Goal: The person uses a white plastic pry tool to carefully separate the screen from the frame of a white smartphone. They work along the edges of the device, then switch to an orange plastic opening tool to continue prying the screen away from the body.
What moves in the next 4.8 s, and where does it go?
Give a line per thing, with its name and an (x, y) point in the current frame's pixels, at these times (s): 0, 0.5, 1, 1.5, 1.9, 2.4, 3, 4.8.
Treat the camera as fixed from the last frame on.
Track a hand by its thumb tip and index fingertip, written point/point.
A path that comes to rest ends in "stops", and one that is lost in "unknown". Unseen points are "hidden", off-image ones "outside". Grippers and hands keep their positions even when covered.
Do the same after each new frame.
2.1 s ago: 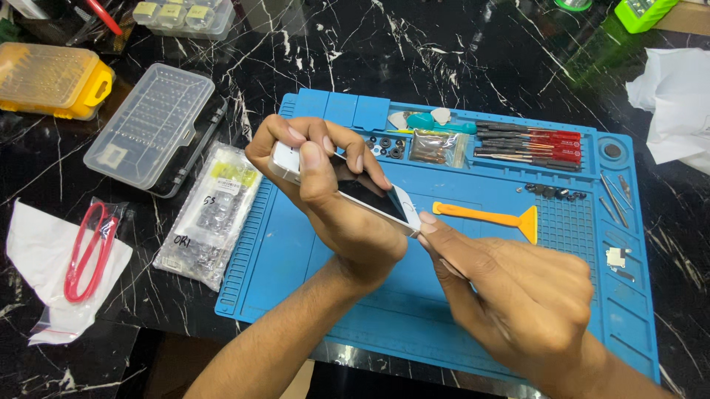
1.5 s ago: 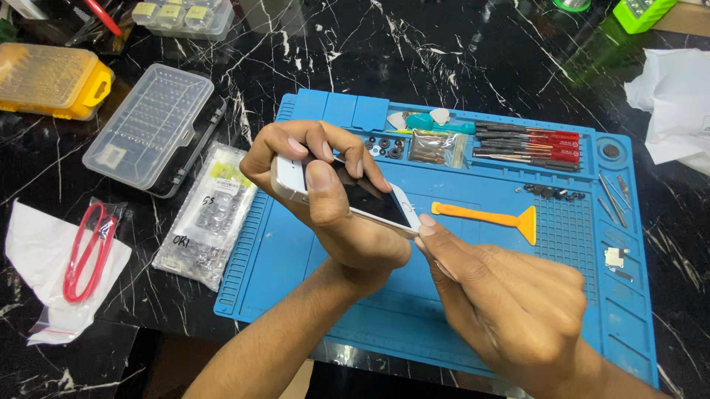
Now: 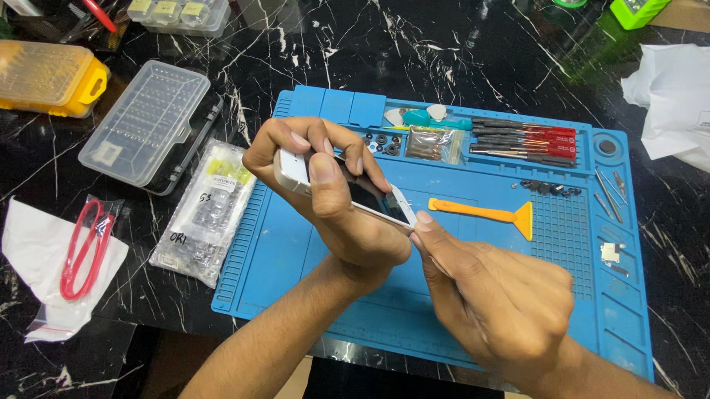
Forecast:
white smartphone: (355, 191) (360, 192) (362, 192) (354, 187) (355, 189) (357, 187) (359, 188) (379, 182)
left hand: (322, 155)/(312, 147) (329, 159)/(314, 149) (330, 150)/(321, 144) (316, 147)/(314, 138) (319, 153)/(315, 145) (319, 153)/(315, 145) (325, 152)/(314, 147) (342, 125)/(367, 148)
right hand: (424, 236)/(423, 226) (433, 268)/(423, 231) (442, 251)/(429, 223) (441, 245)/(428, 222) (435, 240)/(426, 221) (436, 255)/(425, 224) (440, 251)/(423, 220) unknown

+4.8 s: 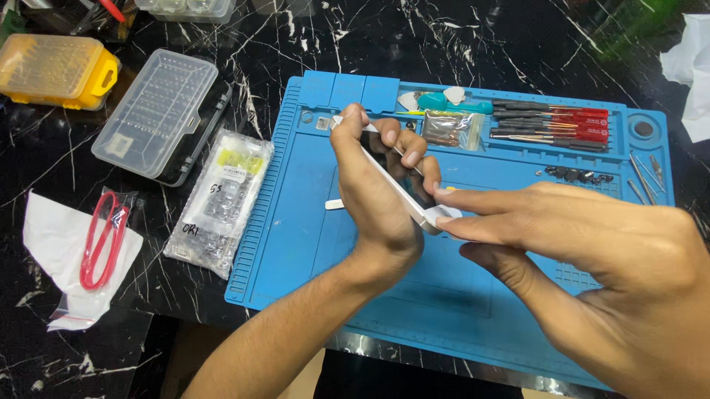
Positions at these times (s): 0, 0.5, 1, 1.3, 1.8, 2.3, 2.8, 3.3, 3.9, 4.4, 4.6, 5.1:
white smartphone: (393, 171) (398, 173) (381, 172) (364, 180) (359, 182) (360, 186) (361, 188) (358, 184) (356, 189) (359, 187) (360, 186) (367, 188)
flat silver metal pry tool: hidden hidden (491, 264) (490, 275) (467, 275) (466, 276) (463, 264) (468, 266) (458, 268) (464, 269) (465, 270) (468, 265)
left hand: (353, 110)/(380, 134) (358, 113)/(376, 128) (327, 108)/(366, 128) (307, 124)/(322, 116) (312, 142)/(314, 135) (314, 154)/(311, 142) (318, 149)/(320, 138) (308, 142)/(311, 131) (310, 150)/(307, 138) (312, 148)/(311, 137) (314, 145)/(314, 136) (314, 141)/(317, 131)

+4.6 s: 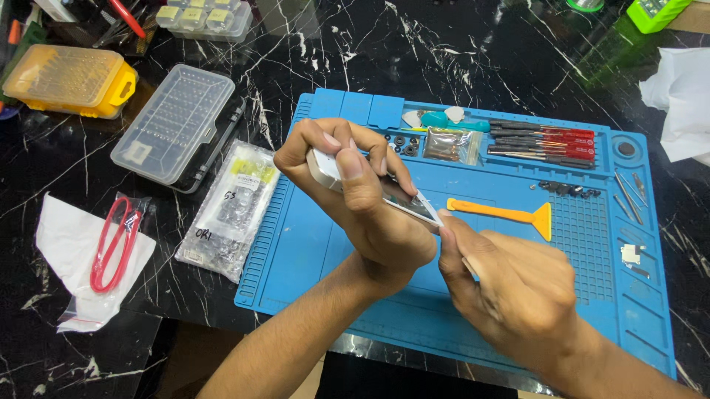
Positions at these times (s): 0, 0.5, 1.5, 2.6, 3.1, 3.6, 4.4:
white smartphone: (385, 190) (389, 192) (389, 192) (386, 176) (383, 160) (392, 161) (393, 160)
flat silver metal pry tool: (470, 270) (472, 266) (462, 282) (483, 216) (449, 271) stops
orange plastic opening tool: (504, 213) (504, 213) (504, 213) (504, 213) (504, 213) (520, 188) (551, 152)
left hand: (349, 153)/(344, 146) (348, 150)/(345, 143) (351, 159)/(344, 151) (328, 126)/(353, 130) (334, 108)/(355, 119) (352, 104)/(375, 117) (355, 108)/(375, 124)
right hand: (445, 237)/(446, 217) (444, 237)/(449, 221) (454, 260)/(452, 223) (495, 229)/(473, 210) (464, 259)/(473, 206) (511, 205)/(514, 155) (481, 181)/(482, 174)

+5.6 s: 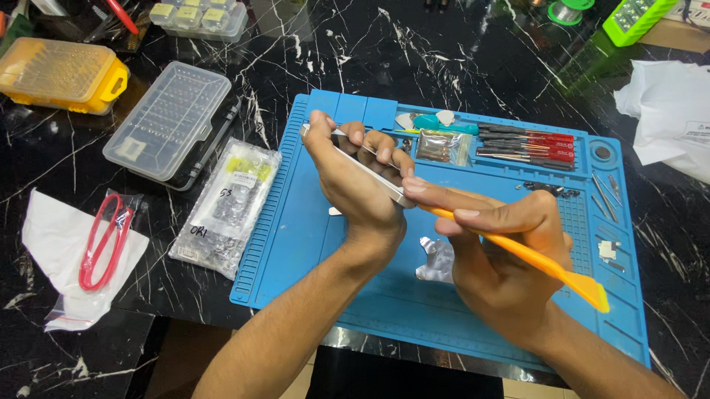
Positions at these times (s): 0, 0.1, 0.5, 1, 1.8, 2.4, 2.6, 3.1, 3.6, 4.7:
white smartphone: (365, 161) (364, 161) (359, 165) (374, 162) (407, 166) (471, 184) (487, 189) (498, 206) (484, 239) (456, 210)
orange plastic opening tool: (514, 248) (516, 256) (495, 280) (498, 281) (510, 267) (581, 275) (631, 234) (691, 141) (683, 77) (611, 75)
left hand: (310, 117)/(339, 131) (308, 114)/(347, 134) (303, 118)/(321, 119) (351, 162)/(355, 137) (379, 193)/(411, 128) (475, 230)/(482, 154) (519, 213)/(508, 149) (535, 206)/(543, 113) (545, 192)/(555, 120) (492, 129)/(552, 106)
right hand: (452, 221)/(469, 219) (452, 227)/(454, 220) (435, 243)/(456, 235) (434, 235)/(451, 231) (437, 216)/(468, 220) (486, 213)/(535, 215) (517, 204)/(560, 194) (552, 169)/(577, 150) (573, 113)/(578, 115) (534, 94)/(538, 104)

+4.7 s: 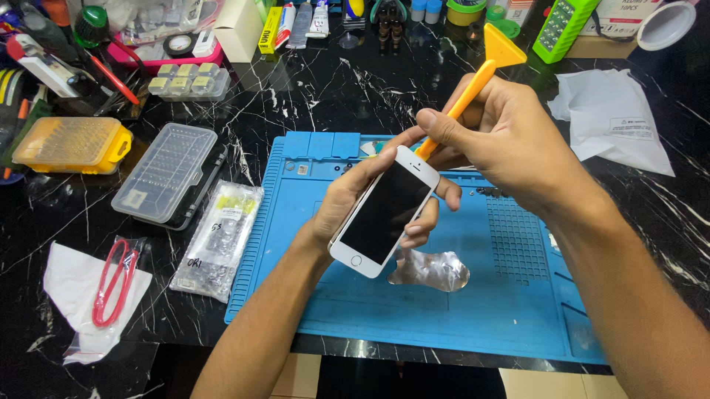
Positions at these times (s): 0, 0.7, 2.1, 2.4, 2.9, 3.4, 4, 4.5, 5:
white smartphone: (385, 212) (405, 221) (396, 222) (400, 224) (405, 227) (408, 224) (403, 223) (401, 227) (389, 212)
orange plastic opening tool: (466, 99) (476, 127) (504, 152) (502, 150) (502, 157) (507, 162) (501, 162) (484, 148) (477, 147)
left hand: (395, 147)/(444, 124) (413, 156)/(448, 161) (403, 164)/(457, 162) (406, 170)/(456, 167) (417, 183)/(458, 175) (420, 190)/(460, 180) (417, 184)/(455, 180) (415, 178)/(452, 170) (391, 158)/(438, 148)
right hand: (420, 118)/(430, 124) (438, 140)/(444, 144) (470, 159)/(476, 154) (471, 161)/(472, 158) (466, 175)/(470, 166) (470, 181)/(471, 171) (457, 178)/(467, 171) (456, 164)/(460, 160) (450, 158)/(454, 160)

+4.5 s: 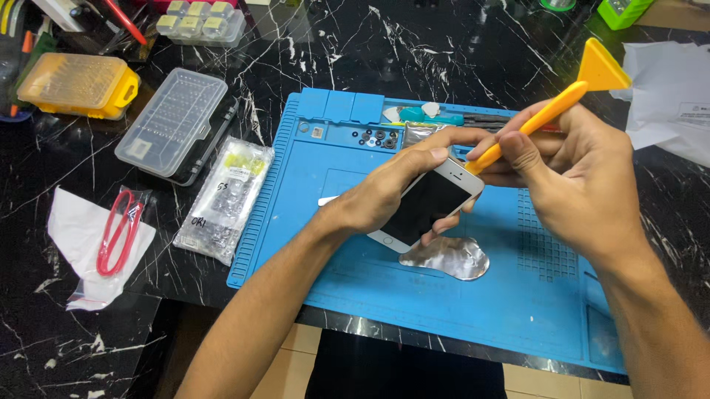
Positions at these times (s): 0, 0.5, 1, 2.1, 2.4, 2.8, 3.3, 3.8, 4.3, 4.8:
white smartphone: (425, 204) (413, 186) (430, 198) (447, 198) (456, 201) (453, 200) (478, 188) (477, 187) (478, 191) (471, 198)
orange plastic opening tool: (539, 120) (530, 118) (581, 134) (577, 142) (576, 125) (575, 119) (596, 133) (608, 163) (589, 138) (571, 123)
left hand: (451, 148)/(494, 143) (424, 122)/(481, 115) (443, 153)/(504, 142) (464, 160)/(510, 144) (475, 155)/(522, 135) (471, 153)/(516, 131) (484, 168)/(526, 134) (481, 178)/(526, 134) (486, 169)/(523, 138) (485, 161)/(523, 136)
right hand: (501, 136)/(505, 132) (495, 128)/(498, 131) (532, 148)/(533, 143) (504, 159)/(514, 158) (516, 150)/(529, 136) (515, 152)/(528, 138) (530, 154)/(542, 143) (530, 175)/(530, 171) (509, 159)/(518, 158) (513, 152)/(522, 143)

